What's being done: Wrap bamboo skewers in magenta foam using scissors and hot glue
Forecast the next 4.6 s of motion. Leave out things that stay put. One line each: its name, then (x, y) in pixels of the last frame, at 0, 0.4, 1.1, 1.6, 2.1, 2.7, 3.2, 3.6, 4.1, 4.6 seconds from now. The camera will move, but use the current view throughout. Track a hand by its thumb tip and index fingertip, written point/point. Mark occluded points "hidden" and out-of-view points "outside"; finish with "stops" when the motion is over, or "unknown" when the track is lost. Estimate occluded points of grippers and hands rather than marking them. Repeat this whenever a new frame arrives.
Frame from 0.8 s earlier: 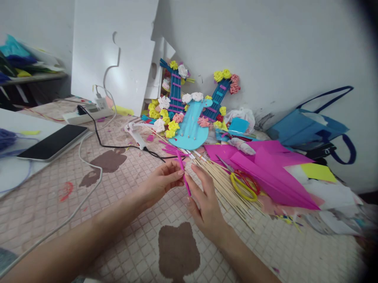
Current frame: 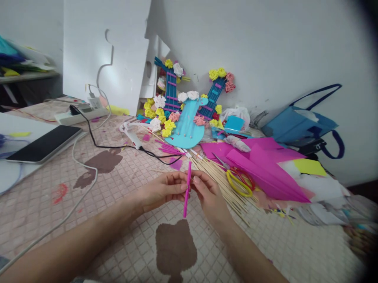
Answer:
narrow magenta foam strip: (188, 189) (189, 196) (190, 199) (188, 200) (186, 200) (180, 175) (177, 171) (180, 172) stops
left hand: (190, 187)/(192, 183) (193, 194)/(192, 192) (194, 197)/(194, 194) (196, 195)/(191, 195) (195, 191)/(193, 193) (184, 173)/(181, 172) (182, 170)/(178, 170) (182, 169)/(177, 173) (181, 168)/(177, 172) (183, 170)/(179, 172)
right hand: (194, 178)/(188, 174) (201, 172)/(192, 181) (199, 173)/(192, 181) (196, 175)/(196, 182) (196, 175)/(194, 182) (191, 180)/(181, 178) (185, 187)/(180, 181) (188, 184)/(188, 185) (191, 183)/(189, 182) (191, 183)/(189, 183)

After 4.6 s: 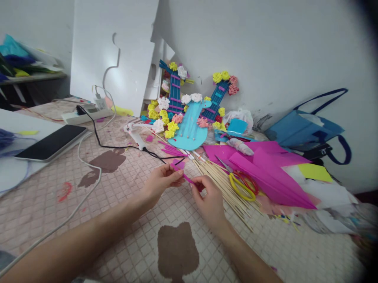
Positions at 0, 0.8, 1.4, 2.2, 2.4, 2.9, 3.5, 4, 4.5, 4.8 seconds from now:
narrow magenta foam strip: (182, 175) (187, 182) (187, 184) (188, 185) (188, 185) (187, 184) (188, 183) (183, 180) (165, 185) (163, 186)
scissors with yellow and red handles: (236, 178) (236, 178) (236, 178) (236, 178) (236, 178) (236, 178) (235, 177) (243, 173) (214, 215) (209, 215)
left hand: (186, 172)/(182, 174) (190, 179)/(184, 180) (191, 180)/(185, 180) (189, 182)/(184, 183) (189, 183)/(184, 184) (189, 181)/(184, 181) (187, 179)/(184, 178) (181, 177)/(178, 177) (166, 185)/(163, 184) (163, 186)/(162, 184)
right hand: (194, 186)/(191, 185) (192, 183)/(190, 188) (190, 185)/(190, 191) (191, 184)/(191, 192) (192, 183)/(192, 192) (232, 171)/(234, 171) (235, 181)/(243, 180) (242, 181)/(246, 177) (213, 232)/(217, 216) (208, 233)/(212, 214)

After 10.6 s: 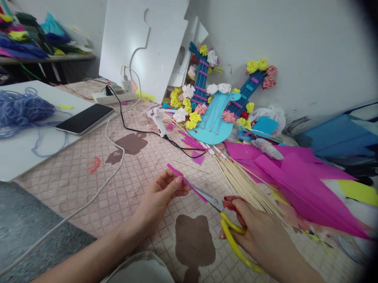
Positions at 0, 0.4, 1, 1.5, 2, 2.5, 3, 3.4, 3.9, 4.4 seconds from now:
narrow magenta foam strip: (186, 182) (186, 181) (188, 184) (188, 184) (189, 184) (189, 184) (190, 188) (189, 188) (191, 188) (192, 188)

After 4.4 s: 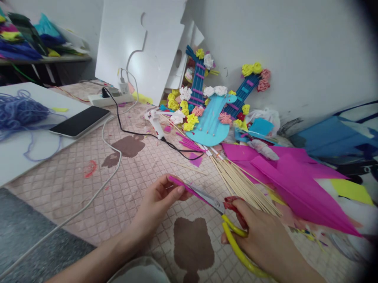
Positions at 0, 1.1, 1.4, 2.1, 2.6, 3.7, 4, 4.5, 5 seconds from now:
narrow magenta foam strip: (190, 190) (191, 192) (190, 192) (190, 192) (191, 193) (177, 207) (178, 185) (179, 185) (175, 184)
scissors with yellow and red handles: (225, 211) (223, 214) (223, 214) (222, 214) (224, 212) (212, 183) (214, 179) (217, 199) (229, 209)
left hand: (185, 187)/(185, 187) (187, 189)/(183, 187) (186, 190)/(183, 188) (186, 190)/(183, 187) (186, 188)/(183, 186) (191, 199)/(193, 198) (191, 193)/(188, 189) (189, 190)/(186, 188) (186, 190)/(184, 189)
right hand: (226, 226)/(229, 211) (224, 230)/(227, 215) (223, 230)/(228, 216) (221, 232)/(227, 217) (223, 231)/(225, 214) (199, 200)/(202, 191) (198, 193)/(203, 190) (208, 210)/(213, 195) (226, 220)/(236, 209)

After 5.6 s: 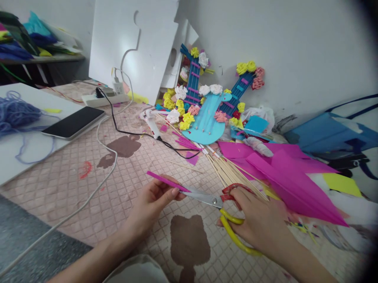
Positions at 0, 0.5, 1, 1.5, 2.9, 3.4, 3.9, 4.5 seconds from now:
scissors with yellow and red handles: (223, 205) (223, 205) (223, 204) (224, 204) (221, 202) (220, 202) (220, 202) (224, 197)
right hand: (221, 214)/(231, 204) (219, 216)/(230, 203) (219, 214)/(232, 204) (222, 214)/(230, 202) (221, 209)/(230, 201) (220, 208)/(229, 201) (217, 210)/(228, 199) (220, 208)/(226, 198)

